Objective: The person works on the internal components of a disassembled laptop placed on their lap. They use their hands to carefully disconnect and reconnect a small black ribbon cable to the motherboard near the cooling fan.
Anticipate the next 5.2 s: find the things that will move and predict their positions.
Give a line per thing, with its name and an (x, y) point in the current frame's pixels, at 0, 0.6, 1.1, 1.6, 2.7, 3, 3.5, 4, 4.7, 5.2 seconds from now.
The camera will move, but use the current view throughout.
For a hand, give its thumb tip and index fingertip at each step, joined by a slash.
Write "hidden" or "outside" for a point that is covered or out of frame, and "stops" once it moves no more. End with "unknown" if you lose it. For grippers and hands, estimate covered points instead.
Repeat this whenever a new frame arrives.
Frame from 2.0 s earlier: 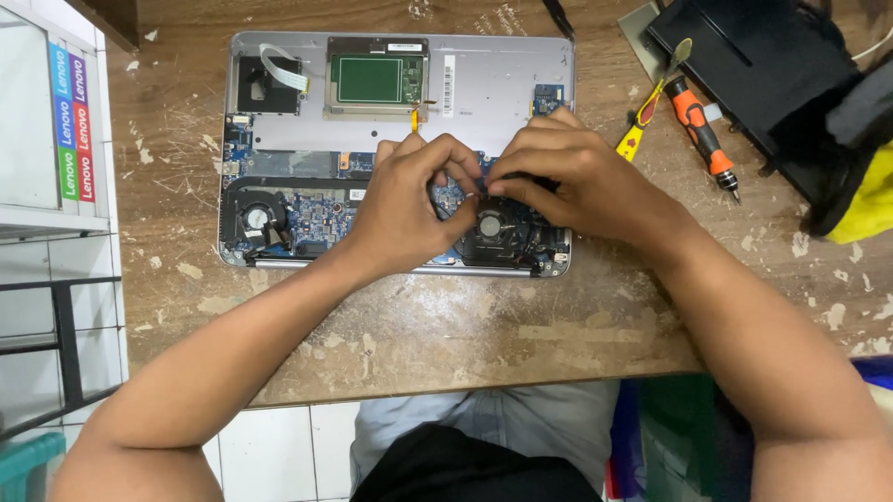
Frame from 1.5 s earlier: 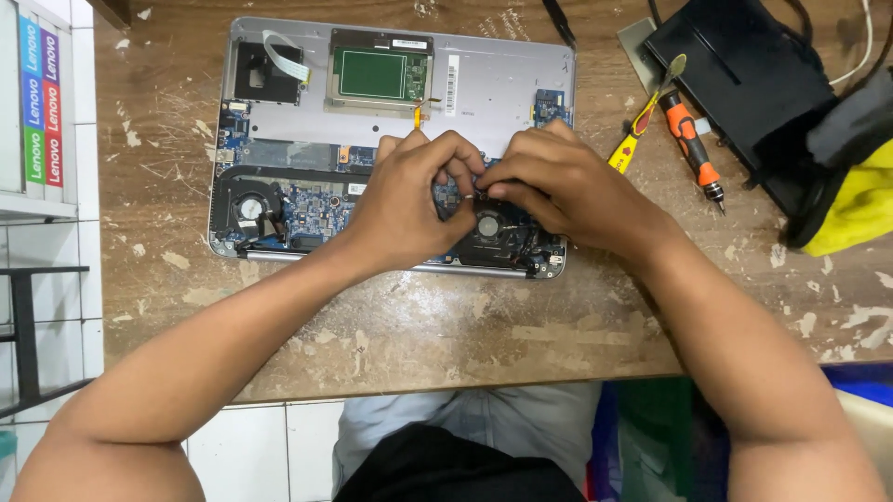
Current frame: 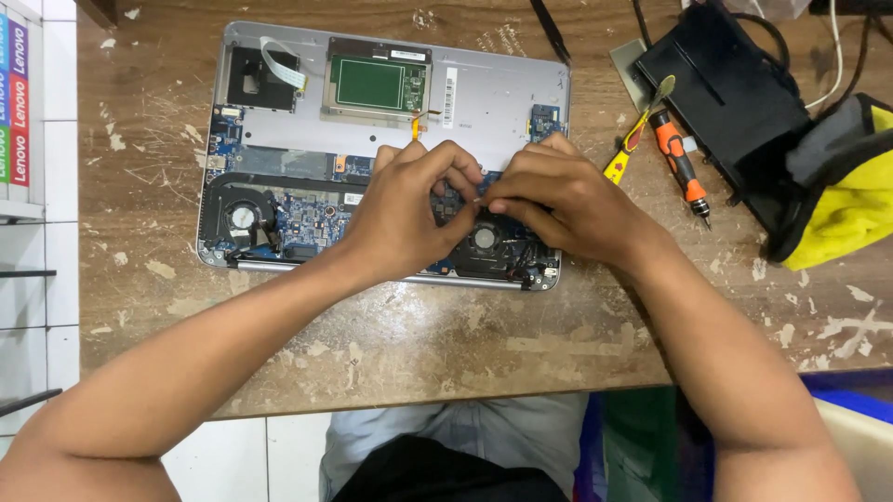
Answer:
thin black cable: (481, 204) (481, 206) (480, 206) (479, 206) (489, 210) (493, 207) (492, 213) (493, 216) stops
left hand: (469, 212)/(481, 188) (463, 219)/(482, 188) (457, 220)/(480, 185) (455, 220)/(480, 187) (468, 217)/(481, 209) stops
right hand: (488, 203)/(487, 207) (488, 204)/(489, 209) (485, 200)/(482, 203) (487, 201)/(488, 203) (509, 174)/(504, 178) (505, 195)/(498, 197) (502, 215)/(497, 213) (503, 222)/(497, 213) (532, 191)/(528, 186) (518, 180)/(508, 176)

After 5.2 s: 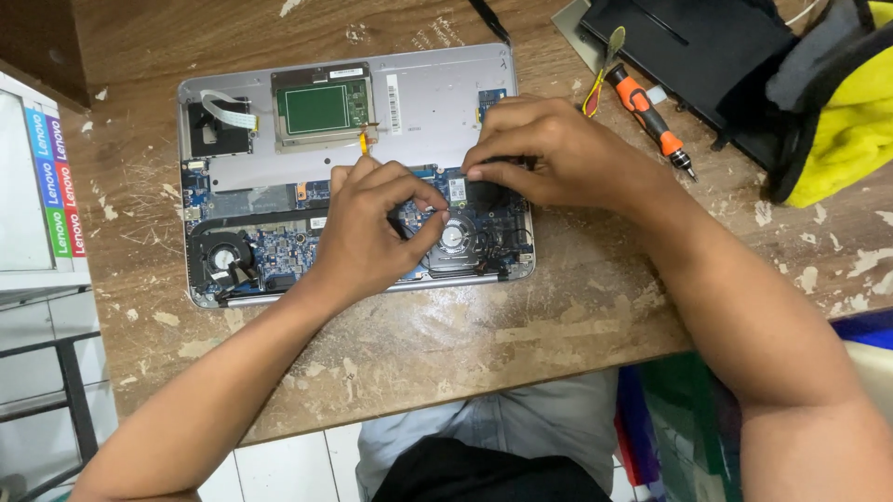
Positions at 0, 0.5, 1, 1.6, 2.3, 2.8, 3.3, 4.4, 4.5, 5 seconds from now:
thin black cable: (460, 215) (461, 215) (461, 214) (460, 213) (470, 216) (491, 202) (493, 202) stops
left hand: (443, 218)/(442, 210) (446, 215)/(445, 213) (447, 215)/(443, 213) (441, 216)/(441, 210) (451, 217)/(442, 203) (482, 200)/(477, 187) (475, 202)/(479, 187) (478, 201)/(482, 184) (479, 200)/(481, 182) (469, 206)/(474, 170)
right hand: (468, 173)/(457, 171) (475, 179)/(468, 171) (492, 190)/(484, 184) (493, 177)/(487, 180) (499, 196)/(505, 188) (498, 187)/(511, 190) (504, 190)/(520, 184) (510, 180)/(516, 181) stops

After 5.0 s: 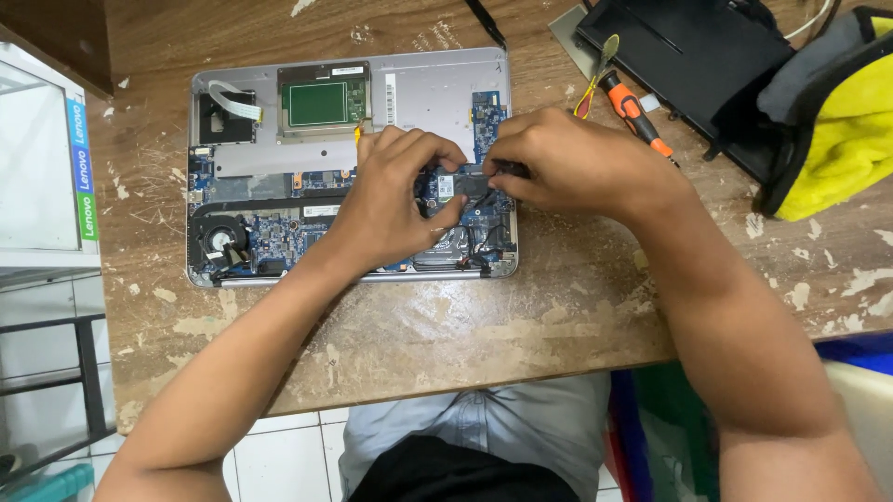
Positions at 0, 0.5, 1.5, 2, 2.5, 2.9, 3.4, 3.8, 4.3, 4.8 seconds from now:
thin black cable: (484, 198) (483, 199) (479, 198) (483, 200) (472, 202) (468, 218) (463, 220) (455, 209) (447, 204) (425, 208)
left hand: (455, 203)/(460, 167) (459, 199)/(463, 175) (463, 196)/(464, 187) (478, 201)/(469, 178) (473, 194)/(463, 183) (457, 212)/(460, 184) (449, 218)/(456, 184) (431, 223)/(444, 165) (396, 218)/(426, 147) (405, 217)/(422, 154)
right hand: (499, 179)/(504, 177) (499, 180)/(504, 178) (496, 185)/(495, 181) (487, 164)/(482, 158) (476, 196)/(480, 180) (474, 202)/(464, 197) (479, 209)/(469, 202) (450, 196)/(454, 191) (445, 195)/(461, 197) (435, 206)/(440, 207)

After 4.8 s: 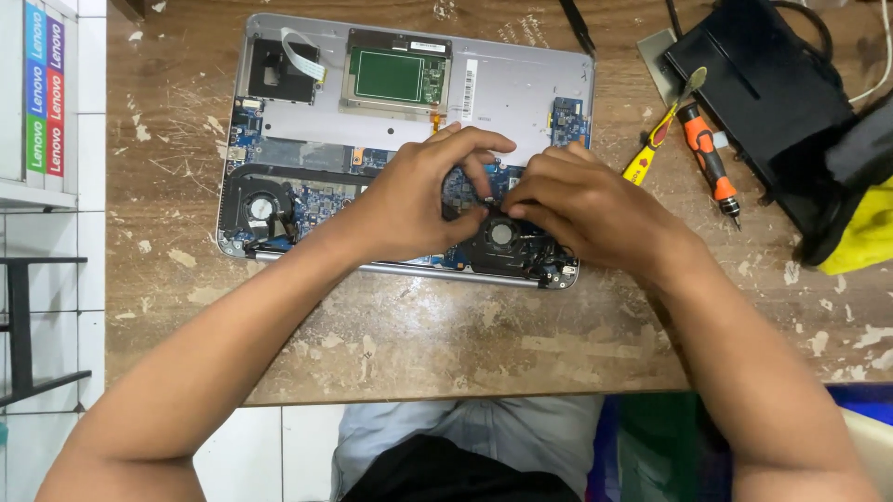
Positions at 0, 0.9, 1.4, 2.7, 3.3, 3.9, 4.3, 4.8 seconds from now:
thin black cable: (498, 209) (498, 200) (502, 205) (514, 199) (508, 205) (498, 207) (482, 259) (482, 259)
left hand: (473, 215)/(511, 153) (484, 204)/(511, 146) (486, 210)/(510, 127) (488, 210)/(508, 128) (491, 212)/(509, 128) (487, 209)/(507, 126) (432, 154)/(458, 112) (440, 232)/(445, 169)
right hand: (509, 209)/(512, 210) (511, 189)/(501, 189) (503, 195)/(498, 196) (518, 184)/(501, 193) (523, 180)/(509, 191) (520, 182)/(507, 192) (531, 172)/(525, 171) (447, 189)/(456, 197)

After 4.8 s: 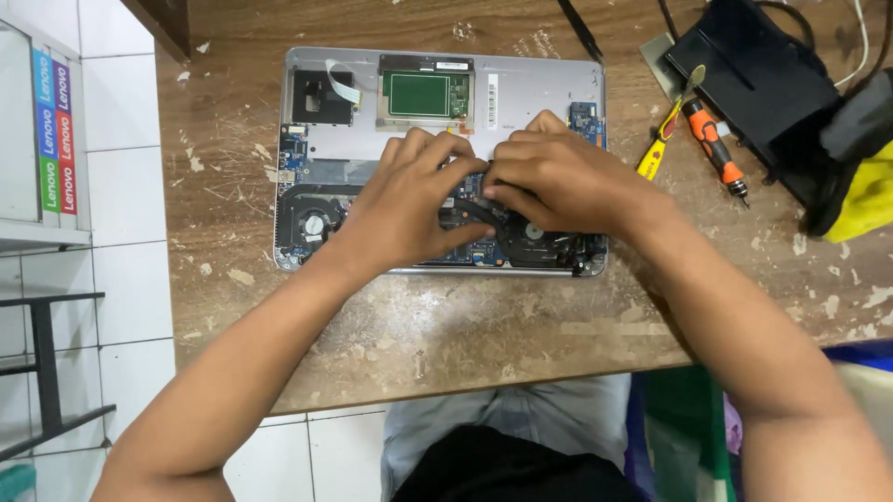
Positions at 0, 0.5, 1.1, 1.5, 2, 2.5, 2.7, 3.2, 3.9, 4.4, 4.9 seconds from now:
opened silver laptop: (442, 160) (442, 160) (429, 157) (423, 157) stops
left hand: (478, 233)/(480, 175) (486, 229)/(483, 168) (482, 221)/(472, 158) (479, 218)/(467, 159) (471, 214)/(470, 155) (466, 216)/(469, 155) (462, 215)/(468, 156) (460, 212)/(466, 158) (461, 214)/(464, 161) (461, 212)/(467, 157) (462, 210)/(469, 154)
right hand: (487, 192)/(496, 199) (497, 195)/(498, 185) (483, 191)/(478, 188) (481, 188)/(501, 185) (484, 213)/(500, 208) (479, 203)/(484, 197) (489, 209)/(499, 206) (475, 201)/(494, 198) (472, 186)/(477, 183) (474, 194)/(491, 190) (475, 187)/(491, 186)

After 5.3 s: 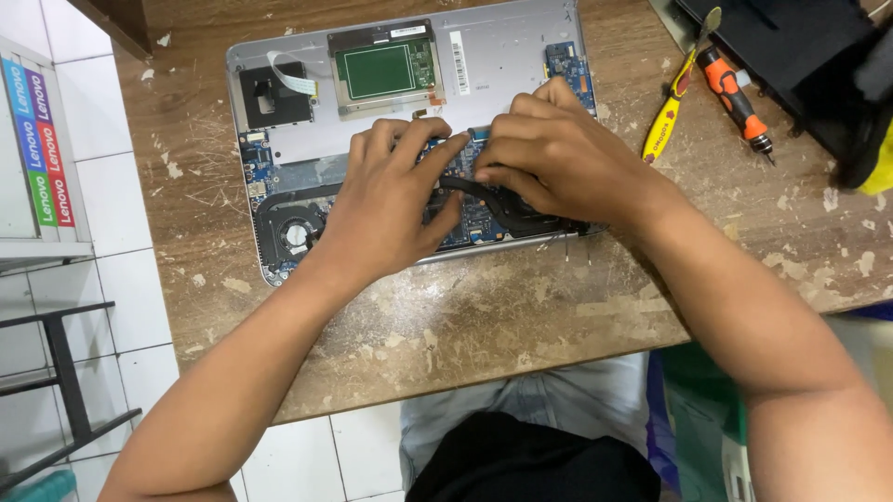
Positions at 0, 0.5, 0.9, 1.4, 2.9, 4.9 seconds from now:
right hand: (478, 178)/(491, 175) (492, 184)/(503, 177) (490, 190)/(501, 186) (486, 188)/(491, 181) (486, 184)/(492, 180) (469, 211)/(474, 207)

